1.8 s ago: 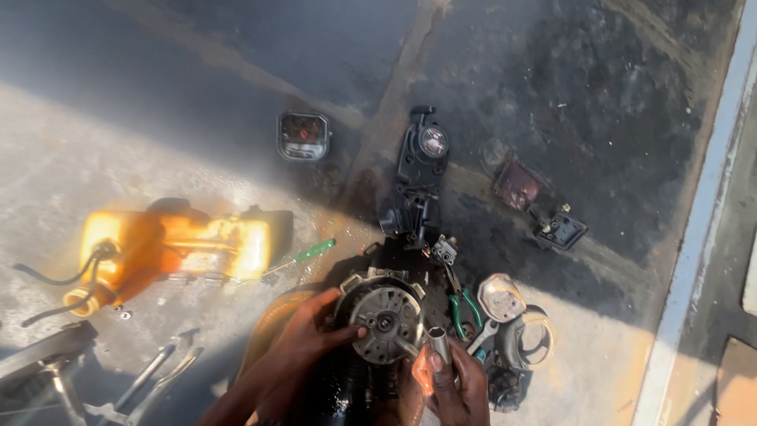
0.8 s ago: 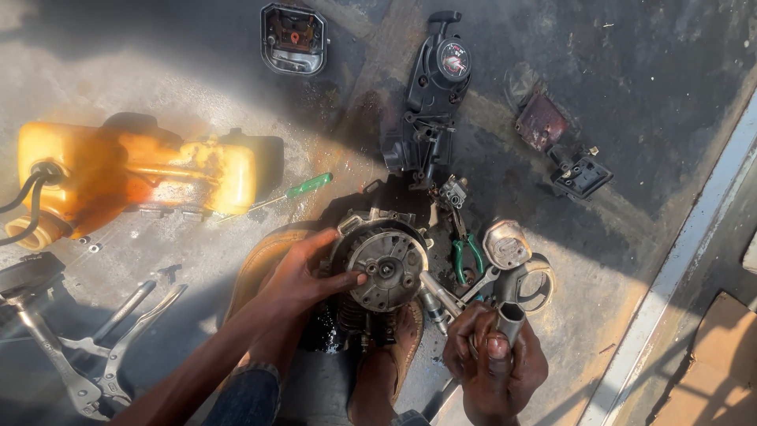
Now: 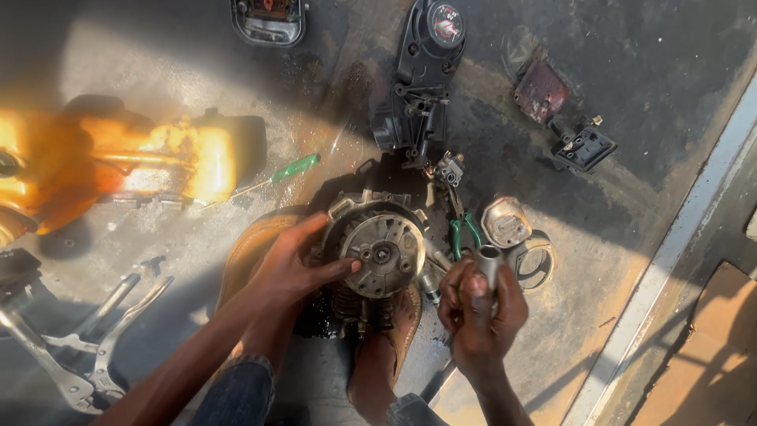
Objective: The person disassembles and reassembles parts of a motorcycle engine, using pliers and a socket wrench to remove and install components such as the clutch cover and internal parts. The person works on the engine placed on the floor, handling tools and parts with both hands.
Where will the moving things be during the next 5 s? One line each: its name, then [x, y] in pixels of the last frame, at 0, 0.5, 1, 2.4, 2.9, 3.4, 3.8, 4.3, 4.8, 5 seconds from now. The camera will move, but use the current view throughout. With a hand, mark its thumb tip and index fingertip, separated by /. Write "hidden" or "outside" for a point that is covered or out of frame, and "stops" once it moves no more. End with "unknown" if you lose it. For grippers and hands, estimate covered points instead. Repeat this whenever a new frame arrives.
metal socket wrench: [478, 270] [442, 246] [438, 257] [442, 249] [442, 249] [442, 249] hidden hidden hidden hidden
small flywheel nut: hidden hidden hidden hidden [437, 317] [429, 303] [382, 254] stops
left hand: [354, 271]/[347, 234] [356, 269]/[344, 233] [350, 272]/[338, 235] [279, 266]/[277, 246] [299, 264]/[289, 243] [309, 262]/[305, 234] [312, 262]/[308, 238] [301, 260]/[300, 236] [336, 257]/[331, 231] [337, 247]/[336, 224]
right hand: [477, 279]/[456, 287] [434, 251]/[435, 248] [421, 280]/[428, 255] [436, 320]/[440, 309] [430, 311]/[436, 307] [432, 310]/[436, 298] [390, 262]/[388, 252] stops

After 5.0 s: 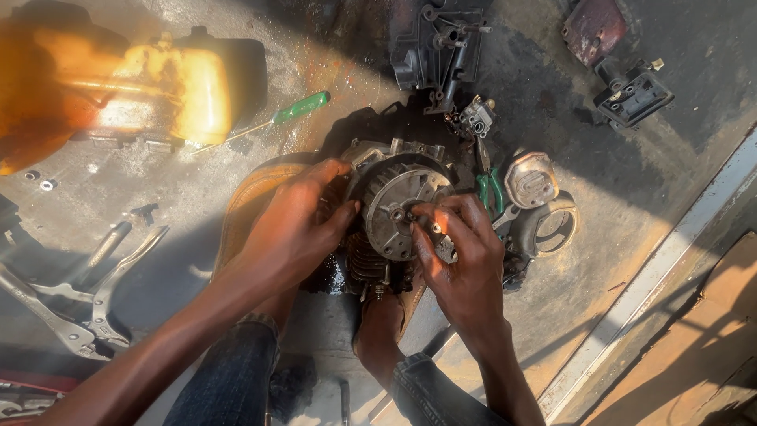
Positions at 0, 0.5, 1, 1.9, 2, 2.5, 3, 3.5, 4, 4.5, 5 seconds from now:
small flywheel nut: [410, 214] [432, 227] [402, 212] stops
right hand: [413, 230]/[414, 208] [436, 236]/[431, 214] [412, 235]/[408, 218] [411, 235]/[405, 207] [407, 233]/[406, 205] [413, 241]/[410, 212] [404, 239]/[405, 214] [406, 238]/[408, 213] [402, 232]/[418, 210] [414, 234]/[407, 205] [416, 239]/[408, 203]

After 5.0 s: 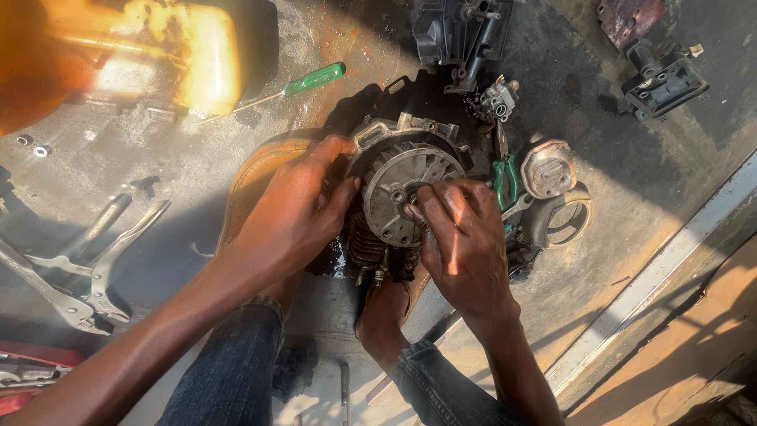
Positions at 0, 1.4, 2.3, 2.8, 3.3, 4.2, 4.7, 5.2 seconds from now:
small engine with round flywheel: [401, 194] [423, 208] [446, 197] [446, 197] [446, 197] [419, 192] [416, 195] [411, 195]
metal socket wrench: hidden [486, 199] [470, 218] [492, 250] [480, 276] [462, 235] [491, 190] [453, 229]
left hand: [355, 181]/[352, 154] [356, 188]/[353, 161] [342, 186]/[338, 146] [428, 268]/[474, 220] [451, 288]/[508, 235] [399, 242]/[431, 148] [387, 231]/[440, 141] [395, 258]/[445, 140]
right hand: [431, 227]/[425, 188] [531, 231]/[532, 222] [460, 226]/[472, 196] [501, 275]/[508, 238] [497, 286]/[487, 260] [464, 254]/[465, 210] [489, 244]/[437, 219] [429, 242]/[432, 212]

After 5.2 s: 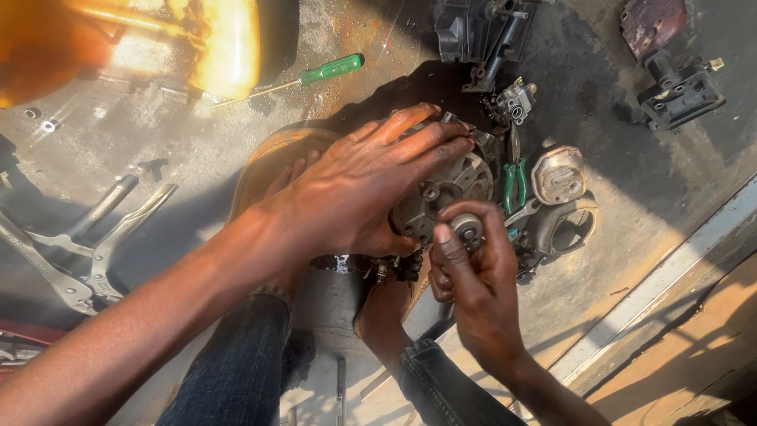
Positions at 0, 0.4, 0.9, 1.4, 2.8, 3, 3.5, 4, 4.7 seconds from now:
small engine with round flywheel: [426, 193] [428, 193] [430, 194] [429, 199] [430, 203] [430, 200] [429, 207] [426, 205] [435, 206]
metal socket wrench: [466, 230] [464, 227] [461, 236] [469, 234] [481, 245] [450, 238] [477, 242] [489, 222] [475, 242]
left hand: [404, 256]/[464, 140] [411, 248]/[464, 137] [405, 228]/[473, 142] [415, 257]/[486, 176] [431, 263]/[514, 178] [433, 260]/[522, 165] [431, 273]/[500, 174] [422, 273]/[492, 163] [437, 270]/[498, 164]
right hand: [441, 242]/[445, 212] [446, 247]/[440, 219] [444, 247]/[444, 226] [446, 239]/[451, 234] [461, 237]/[477, 221] [455, 228]/[463, 208] [453, 231]/[474, 212] [467, 242]/[442, 213] [452, 251]/[472, 218]

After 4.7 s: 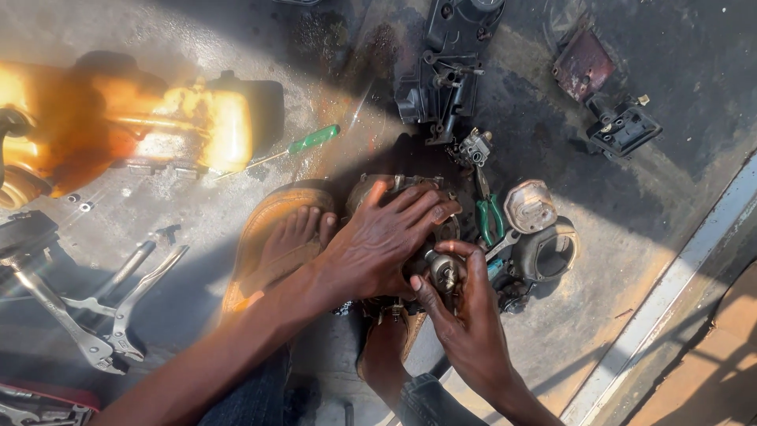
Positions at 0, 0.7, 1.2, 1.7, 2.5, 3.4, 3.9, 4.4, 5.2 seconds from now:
metal socket wrench: [442, 271] [445, 263] [431, 263] [441, 264] [487, 253] [436, 273] [436, 274] [428, 275] [455, 267]
left hand: [416, 300]/[454, 202] [416, 300]/[457, 204] [414, 303]/[468, 198] [420, 305]/[465, 194] [413, 292]/[461, 202] [421, 297]/[458, 200] [424, 301]/[461, 199] [416, 299]/[470, 198] [426, 303]/[460, 204]
right hand: [421, 281]/[438, 250] [425, 267]/[443, 244] [466, 255]/[444, 243] [426, 269]/[442, 249] [410, 285]/[409, 262] [426, 271]/[441, 256] [444, 270]/[451, 256] [447, 269]/[447, 261] [435, 279]/[450, 264]

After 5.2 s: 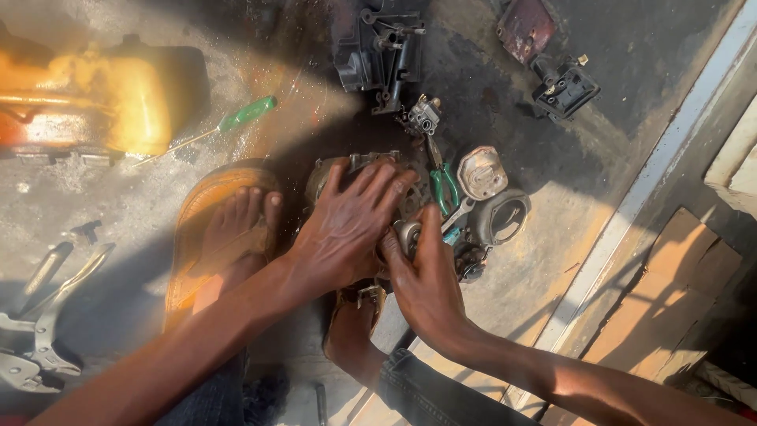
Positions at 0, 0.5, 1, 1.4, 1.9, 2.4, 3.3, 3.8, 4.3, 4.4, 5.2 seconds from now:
metal socket wrench: [409, 237] [408, 233] [412, 233] [402, 236] [405, 233] [402, 237] [390, 244] [392, 251] [400, 245] [392, 246] [410, 245]
right hand: [390, 251]/[405, 235] [391, 252]/[409, 225] [387, 245]/[401, 225] [398, 237]/[398, 210] [398, 240]/[401, 212] [403, 236]/[399, 216] [423, 239]/[405, 225] [400, 254]/[400, 234] [396, 248]/[405, 231] [407, 241]/[399, 221] [384, 254]/[385, 229]

